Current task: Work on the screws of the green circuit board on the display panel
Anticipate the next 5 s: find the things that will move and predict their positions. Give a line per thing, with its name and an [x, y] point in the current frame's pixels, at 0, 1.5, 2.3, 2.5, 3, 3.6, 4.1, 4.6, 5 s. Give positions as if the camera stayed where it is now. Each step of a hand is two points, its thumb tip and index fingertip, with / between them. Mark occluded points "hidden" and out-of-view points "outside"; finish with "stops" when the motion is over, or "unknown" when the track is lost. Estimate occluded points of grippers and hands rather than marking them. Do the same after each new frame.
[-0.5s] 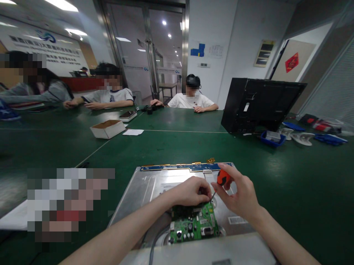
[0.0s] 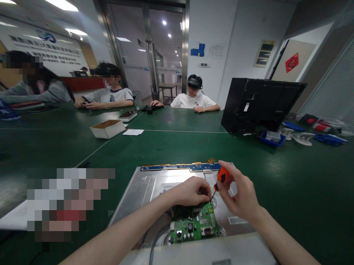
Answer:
right hand: [221, 181]/[217, 164] [219, 182]/[218, 165] [221, 182]/[216, 164] [219, 181]/[217, 165] [217, 179]/[218, 166] [219, 180]/[223, 167] [222, 177]/[219, 169] [221, 180]/[223, 170] [222, 180]/[224, 169]

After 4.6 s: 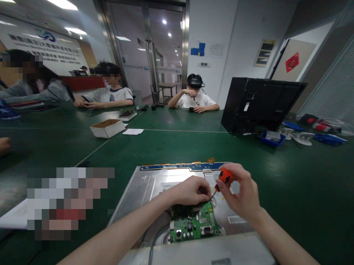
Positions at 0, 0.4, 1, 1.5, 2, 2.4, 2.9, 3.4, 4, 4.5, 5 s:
right hand: [220, 179]/[223, 170] [221, 180]/[223, 168] [224, 177]/[218, 165] [220, 177]/[224, 165] [219, 179]/[227, 169] [223, 176]/[219, 165] [220, 177]/[226, 167] [221, 176]/[219, 163] [221, 176]/[218, 163] [219, 177]/[226, 165] [220, 177]/[219, 164]

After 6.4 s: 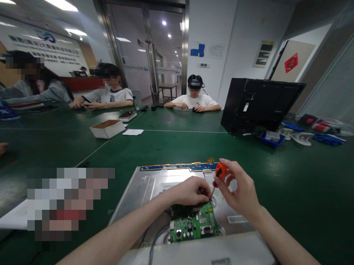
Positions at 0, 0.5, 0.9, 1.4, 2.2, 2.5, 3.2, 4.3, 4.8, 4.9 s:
right hand: [219, 176]/[218, 161] [219, 177]/[218, 164] [218, 177]/[221, 167] [218, 177]/[223, 165] [220, 177]/[221, 164] [220, 177]/[224, 165] [220, 177]/[227, 167] [225, 173]/[221, 161] [221, 176]/[227, 166] [221, 176]/[227, 166]

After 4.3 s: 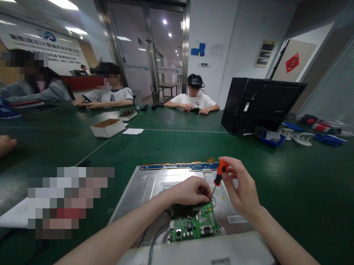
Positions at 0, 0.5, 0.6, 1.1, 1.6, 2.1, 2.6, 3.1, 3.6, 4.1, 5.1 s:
orange and black screwdriver: [219, 175] [224, 180] [223, 180] [219, 175] [225, 181] [221, 178] [219, 175] [223, 180] stops
right hand: [225, 173]/[221, 161] [221, 176]/[227, 166] [221, 176]/[227, 165] [223, 174]/[221, 161] [223, 176]/[228, 167] [220, 176]/[222, 164] [223, 175]/[221, 164] [220, 176]/[228, 167] [223, 175]/[222, 163] stops

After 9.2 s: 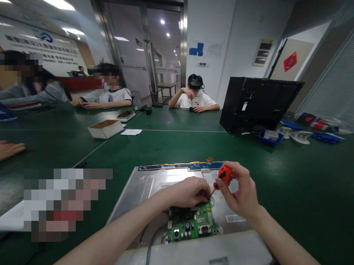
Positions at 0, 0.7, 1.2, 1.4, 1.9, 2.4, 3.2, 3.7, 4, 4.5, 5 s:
left hand: [203, 201]/[210, 202] [204, 200]/[213, 203] [204, 201]/[210, 203] [204, 201]/[209, 204] [203, 201]/[212, 201] [204, 201]/[211, 202] [204, 201]/[210, 202] [179, 179]/[178, 180] [171, 191]/[172, 191] [203, 222]/[207, 226] [213, 231]/[215, 233]
right hand: [220, 179]/[222, 165] [218, 180]/[220, 164] [218, 179]/[222, 163] [221, 179]/[227, 162] [220, 180]/[225, 163] [218, 180]/[222, 164] [220, 180]/[226, 164] [220, 178]/[227, 164] [219, 178]/[225, 164] [222, 176]/[229, 161] [222, 176]/[227, 162]

